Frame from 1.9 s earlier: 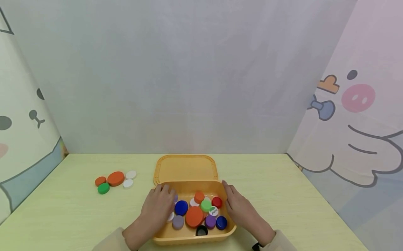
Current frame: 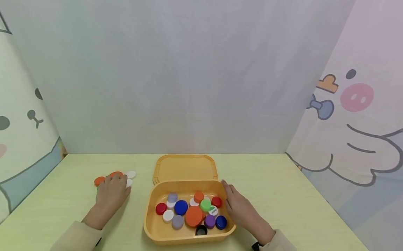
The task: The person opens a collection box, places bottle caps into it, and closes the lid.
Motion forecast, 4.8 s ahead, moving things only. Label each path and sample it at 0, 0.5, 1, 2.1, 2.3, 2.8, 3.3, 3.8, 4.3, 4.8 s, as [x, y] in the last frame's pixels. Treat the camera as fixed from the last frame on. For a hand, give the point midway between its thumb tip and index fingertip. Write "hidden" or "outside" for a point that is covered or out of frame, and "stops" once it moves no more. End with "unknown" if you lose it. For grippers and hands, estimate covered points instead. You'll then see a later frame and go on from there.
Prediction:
white bottle cap: [128, 183] [128, 183] [129, 183] [129, 184] [130, 184] [139, 182] [155, 191] [164, 206] [166, 216] [165, 222]
left hand: [122, 190] [122, 190] [123, 190] [124, 190] [125, 189] [135, 187] [153, 195] [162, 212] [165, 221] [162, 224]

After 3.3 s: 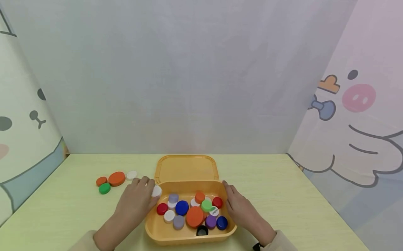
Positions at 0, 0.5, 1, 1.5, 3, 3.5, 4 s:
white bottle cap: [156, 191] [165, 206] [167, 216] [166, 222] stops
left hand: [154, 195] [163, 212] [166, 221] [163, 224] [141, 197] [120, 193] [107, 191]

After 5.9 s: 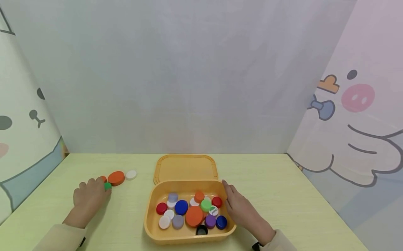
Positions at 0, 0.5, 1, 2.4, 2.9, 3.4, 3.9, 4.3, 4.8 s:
dark green bottle cap: [107, 186] [116, 184] [134, 187] [172, 205] [173, 208] stops
left hand: [100, 193] [109, 191] [130, 194] [171, 211] [170, 213] [170, 214] [166, 203] [151, 191] [132, 188]

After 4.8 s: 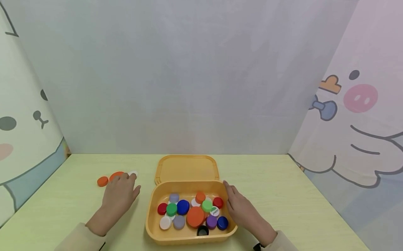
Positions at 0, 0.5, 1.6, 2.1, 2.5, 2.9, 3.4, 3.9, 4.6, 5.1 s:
large orange bottle cap: [117, 176] [117, 176] [119, 178] [119, 178] [119, 178] [119, 178] [119, 178] [125, 178] [150, 182] [169, 197]
left hand: [133, 188] [120, 189] [112, 185] [112, 184] [112, 185] [113, 186] [113, 185] [120, 184] [148, 188] [168, 202]

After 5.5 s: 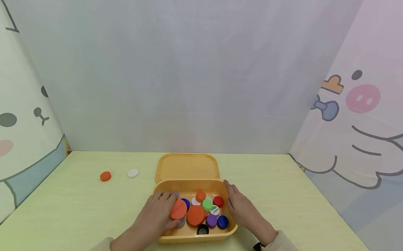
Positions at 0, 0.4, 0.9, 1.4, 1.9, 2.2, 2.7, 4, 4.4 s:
large orange bottle cap: [178, 209] [181, 215] [183, 219] [181, 223] stops
left hand: [179, 213] [181, 219] [183, 224] [182, 227] [182, 221] [178, 208] [160, 187] [130, 177] [129, 177]

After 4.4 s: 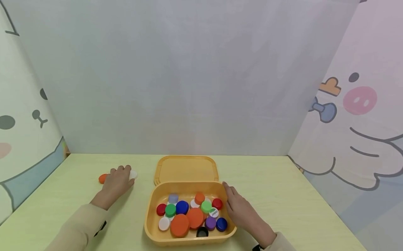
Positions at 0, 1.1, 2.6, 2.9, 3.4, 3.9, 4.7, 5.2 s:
white bottle cap: [132, 175] [133, 175] [141, 173] [150, 174] [170, 184] [182, 195] [186, 199] [184, 203]
left hand: [128, 179] [127, 180] [138, 177] [148, 178] [168, 188] [181, 200] [186, 203] [183, 205]

